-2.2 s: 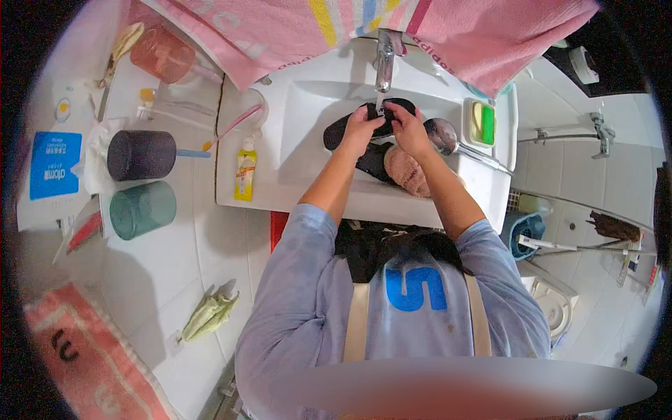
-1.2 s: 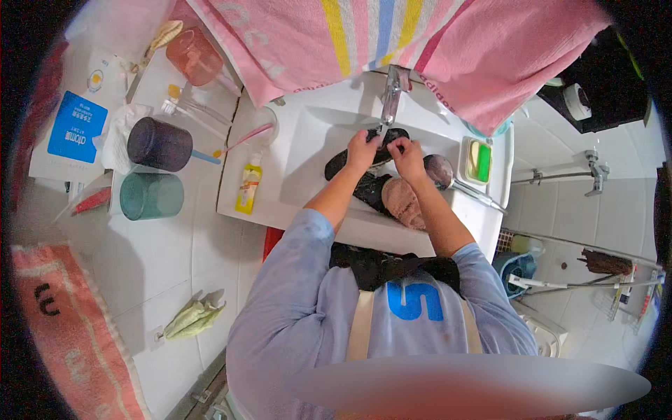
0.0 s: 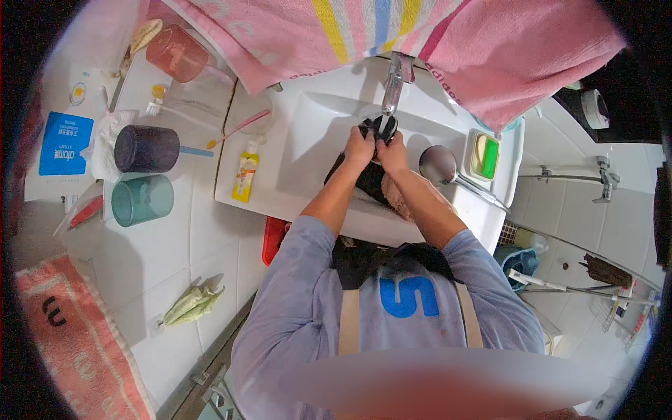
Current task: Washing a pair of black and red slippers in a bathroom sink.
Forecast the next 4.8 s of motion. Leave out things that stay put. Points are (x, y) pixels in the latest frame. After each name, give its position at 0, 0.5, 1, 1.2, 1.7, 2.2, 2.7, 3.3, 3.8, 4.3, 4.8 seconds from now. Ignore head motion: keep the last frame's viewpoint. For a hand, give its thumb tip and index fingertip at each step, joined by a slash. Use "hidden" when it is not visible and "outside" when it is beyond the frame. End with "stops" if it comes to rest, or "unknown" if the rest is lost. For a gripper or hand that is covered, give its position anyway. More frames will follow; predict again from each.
black slipper with white lettering: (373, 140) (378, 139) (372, 141) (373, 142) (366, 141) (367, 139) (377, 146) (376, 144) (374, 143) (370, 143) (364, 152)
left hand: (367, 128)/(362, 134) (375, 132)/(371, 134) (366, 122)/(367, 132) (368, 125)/(372, 131) (365, 131)/(373, 134) (367, 131)/(378, 135) (363, 120)/(370, 124) (407, 140)/(396, 125) (404, 149)/(395, 129) (399, 153)/(389, 132) (364, 135)/(349, 129)
right hand: (380, 140)/(389, 134) (378, 129)/(390, 134) (381, 125)/(382, 131) (383, 121)/(389, 127) (373, 126)/(393, 115) (375, 128)/(385, 113) (395, 125)/(397, 127) (402, 127)/(396, 129) (406, 124)/(390, 124) (401, 131)/(385, 131) (385, 127)/(379, 130)

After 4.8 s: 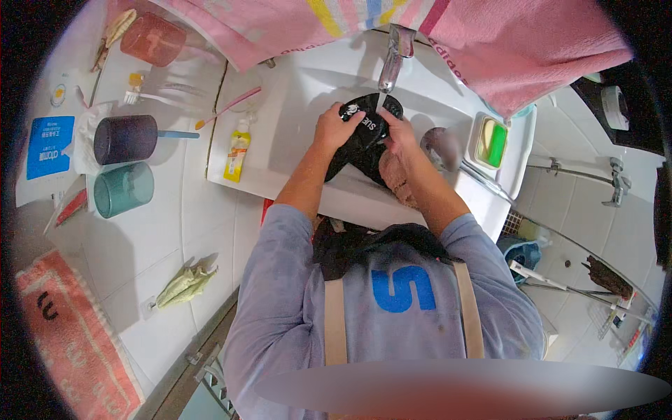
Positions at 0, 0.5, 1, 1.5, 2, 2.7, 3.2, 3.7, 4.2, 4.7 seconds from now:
black slipper with white lettering: (361, 131) (359, 128) (352, 117) (354, 122) (351, 124) (350, 126) (344, 126) (362, 121) (362, 120) (374, 122)
left hand: (361, 114)/(346, 107) (360, 121)/(351, 104) (355, 124)/(355, 102) (365, 125)/(363, 106) (360, 127)/(357, 109) (357, 130)/(354, 114) (339, 109)/(331, 103) (403, 136)/(389, 109) (403, 154)/(404, 133) (387, 133)/(384, 131)
right hand: (384, 105)/(378, 108) (385, 103)/(390, 107) (383, 118)/(387, 100) (377, 104)/(389, 100) (382, 101)/(396, 98) (369, 102)/(388, 100) (375, 105)/(373, 104) (406, 103)/(394, 106) (414, 111)/(392, 115) (426, 121)/(410, 121)

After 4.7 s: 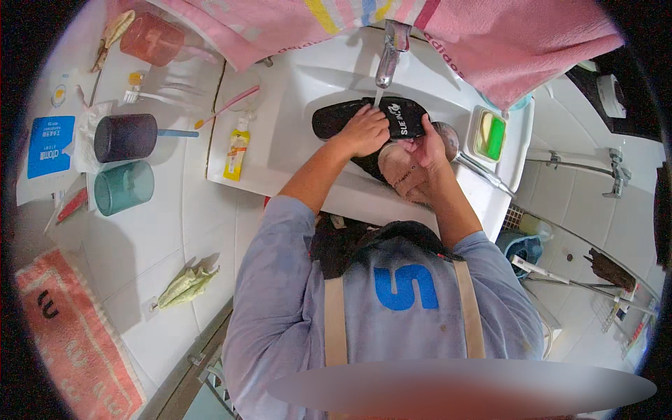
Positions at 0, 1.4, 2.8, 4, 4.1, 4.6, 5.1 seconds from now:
black slipper with white lettering: (372, 119) (379, 109) (350, 106) (338, 113) (342, 113) (355, 114) (392, 112)
left hand: (385, 129)/(382, 127) (394, 105)/(390, 108) (360, 96)/(351, 97) (341, 127)/(330, 119) (346, 131)/(337, 118) (359, 141)/(351, 121) (344, 135)/(331, 121)
right hand: (424, 116)/(407, 117) (420, 126)/(415, 119) (395, 89)/(381, 94) (370, 88)/(364, 94) (374, 87)/(367, 92) (398, 117)/(391, 95) (440, 133)/(439, 111)

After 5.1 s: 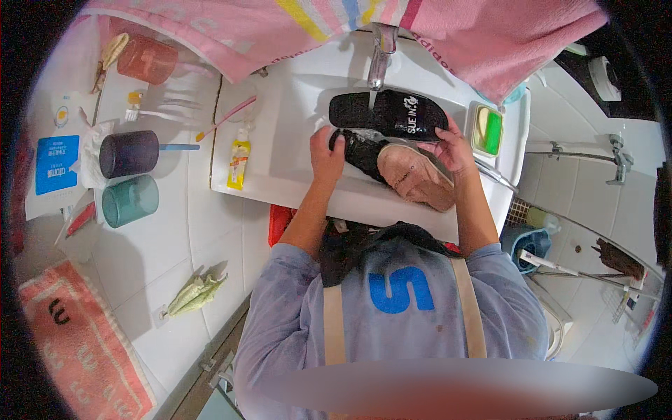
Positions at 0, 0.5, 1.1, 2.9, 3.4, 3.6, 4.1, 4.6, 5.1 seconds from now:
black slipper with white lettering: (388, 113) (354, 117) (377, 119) (312, 149) (273, 237) (291, 226) hidden hidden hidden
black slipper with white lettering: (368, 155) (368, 155) (368, 155) (368, 155) (361, 157) (361, 156) (341, 109) (343, 106) (352, 107)
pink slipper: (416, 176) (416, 176) (416, 176) (416, 176) (416, 176) (416, 176) (378, 156) (389, 155) (389, 155)
left hand: (342, 139)/(329, 127) (315, 124)/(303, 116) (337, 125)/(333, 120) (311, 151)/(304, 135) (252, 237)/(259, 237) (270, 239)/(272, 236) (328, 128)/(314, 119) (352, 122)/(347, 119) (367, 105)/(368, 94)
right hand: (437, 131)/(434, 109) (399, 133)/(394, 121) (423, 131)/(426, 118) (412, 138)/(403, 134) (376, 156)/(382, 141) (374, 145)/(380, 137) (377, 92)/(373, 88) (381, 121)/(381, 115) (394, 90)/(388, 88)

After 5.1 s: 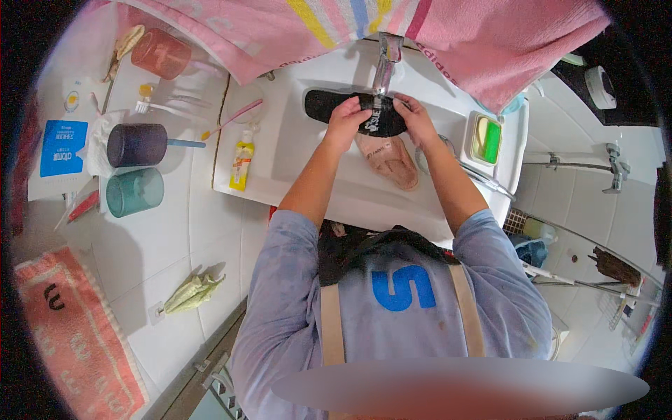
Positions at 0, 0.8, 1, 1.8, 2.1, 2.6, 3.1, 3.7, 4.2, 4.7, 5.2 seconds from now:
black slipper with white lettering: (358, 112) (369, 128) (372, 127) (372, 128) (367, 129) (370, 127) (367, 128) (348, 132) (377, 129) (366, 141) (370, 140)
left hand: (371, 112)/(372, 101) (372, 117)/(376, 115) (375, 121)/(379, 120) (371, 129)/(371, 131) (367, 123)/(368, 125) (366, 118)/(367, 125) (371, 124)/(370, 130) (367, 123)/(356, 131) (371, 113)/(377, 114) (354, 121)/(360, 116) (356, 115)/(368, 112)
right hand: (397, 98)/(392, 96) (397, 110)/(402, 102) (398, 116)/(405, 105) (391, 123)/(397, 123) (387, 125)/(393, 124) (389, 123)/(393, 123) (388, 124)/(390, 121) (374, 119)/(374, 113) (381, 127)/(388, 105) (361, 132)/(365, 108) (357, 133)/(362, 116)

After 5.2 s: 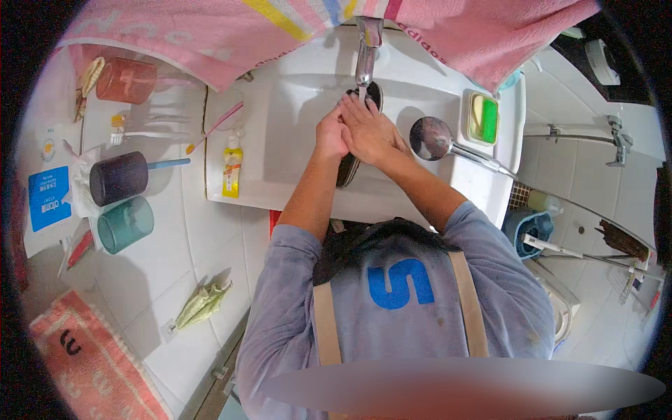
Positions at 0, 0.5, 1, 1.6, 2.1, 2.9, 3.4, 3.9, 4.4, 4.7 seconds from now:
black slipper with white lettering: (356, 131) (348, 125) (338, 121) (339, 136) (336, 134) (352, 113) (374, 117) (391, 129) (371, 115) (348, 104)
left hand: (339, 106)/(351, 101) (312, 105)/(339, 97) (346, 119)/(345, 117) (352, 130)/(347, 128) (327, 119)/(333, 116) (366, 116)/(364, 112) (388, 109)/(360, 91) (387, 128)/(371, 98) (344, 103)/(307, 89) (336, 105)/(328, 99)
right hand: (342, 126)/(345, 107) (341, 129)/(337, 105) (355, 101)/(360, 100) (348, 96)/(359, 92) (349, 95)/(350, 97) (386, 111)/(381, 101) (412, 123)/(408, 115) (439, 133)/(429, 127) (420, 119)/(410, 116) (398, 106)/(389, 104)

